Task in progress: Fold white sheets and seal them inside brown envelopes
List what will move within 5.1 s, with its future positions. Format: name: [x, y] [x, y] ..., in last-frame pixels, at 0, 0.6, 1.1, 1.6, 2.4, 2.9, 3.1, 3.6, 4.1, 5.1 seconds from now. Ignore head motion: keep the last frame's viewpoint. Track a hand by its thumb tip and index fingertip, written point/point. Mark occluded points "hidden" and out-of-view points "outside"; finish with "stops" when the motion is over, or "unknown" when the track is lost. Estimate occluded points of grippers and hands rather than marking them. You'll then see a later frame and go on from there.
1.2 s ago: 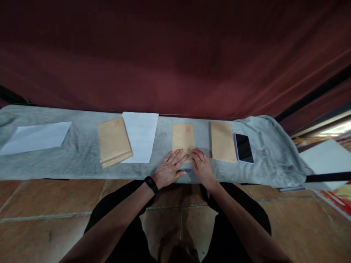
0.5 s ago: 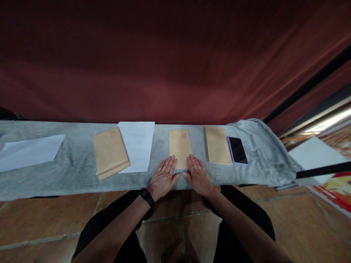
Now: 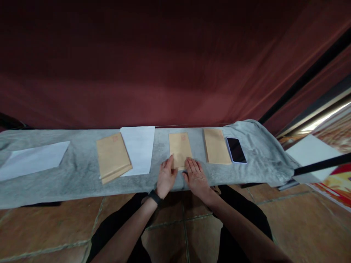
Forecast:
brown envelope: [180, 150] [201, 139] [216, 144] stops
white paper sheet: [138, 150] [138, 150] [138, 150] [138, 150] [137, 150] [158, 152] [166, 152] [177, 152] stops
left hand: [175, 169]/[173, 156] [182, 157]/[185, 154] [186, 162]/[187, 160] [168, 158]/[169, 154] [151, 163]/[148, 160] [174, 164]/[176, 162] [183, 162]/[185, 164] [182, 167]/[177, 157] [191, 183]/[187, 164] [172, 165]/[169, 154]
right hand: [184, 173]/[186, 161] [206, 150]/[200, 153] [216, 157]/[215, 162] [218, 157]/[211, 163] [190, 163]/[188, 166] [182, 156]/[179, 161] [184, 158]/[184, 160] [195, 159]/[194, 155] [198, 160]/[199, 152] [188, 161]/[193, 151]

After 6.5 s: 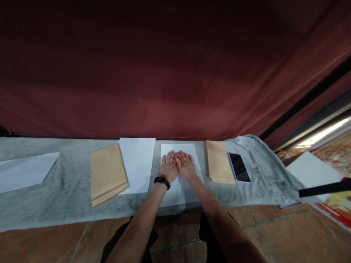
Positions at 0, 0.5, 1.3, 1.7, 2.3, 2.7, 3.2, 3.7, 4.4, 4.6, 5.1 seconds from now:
white paper sheet: [180, 172] [179, 174] [179, 172] [180, 170] [180, 171] [179, 168] [179, 161] [180, 168] stops
left hand: [176, 163]/[177, 155] [175, 154]/[171, 147] [169, 161]/[164, 153] [176, 193]/[175, 179] [168, 203]/[176, 194] [167, 189]/[169, 190] [164, 170]/[161, 157] [163, 176]/[162, 163] [182, 180]/[182, 166] [179, 177]/[179, 165] [172, 171]/[165, 162]
right hand: [178, 160]/[177, 154] [181, 152]/[185, 145] [188, 159]/[196, 153] [189, 173]/[196, 163] [199, 190]/[195, 180] [209, 187]/[200, 178] [199, 171]/[197, 170] [200, 174]/[200, 165] [183, 171]/[181, 165] [177, 173]/[177, 164] [186, 172]/[193, 161]

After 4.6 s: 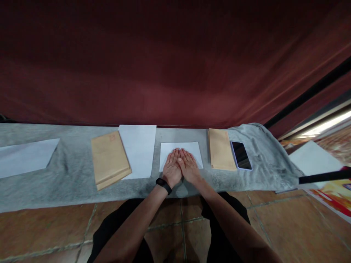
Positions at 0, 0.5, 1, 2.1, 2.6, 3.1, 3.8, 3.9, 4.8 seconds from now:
left hand: [180, 164]/[181, 153] [174, 158]/[166, 149] [170, 159]/[163, 150] [175, 156]/[169, 146] [181, 164]/[182, 152] [177, 164]/[174, 153] [179, 161]/[180, 150] [179, 160]/[180, 149] [171, 156]/[164, 147]
right hand: [179, 160]/[178, 151] [188, 159]/[194, 149] [193, 161]/[199, 152] [187, 154]/[192, 145] [184, 161]/[183, 151] [187, 161]/[191, 151] [181, 158]/[181, 150] [180, 156]/[180, 149] [186, 154]/[192, 145]

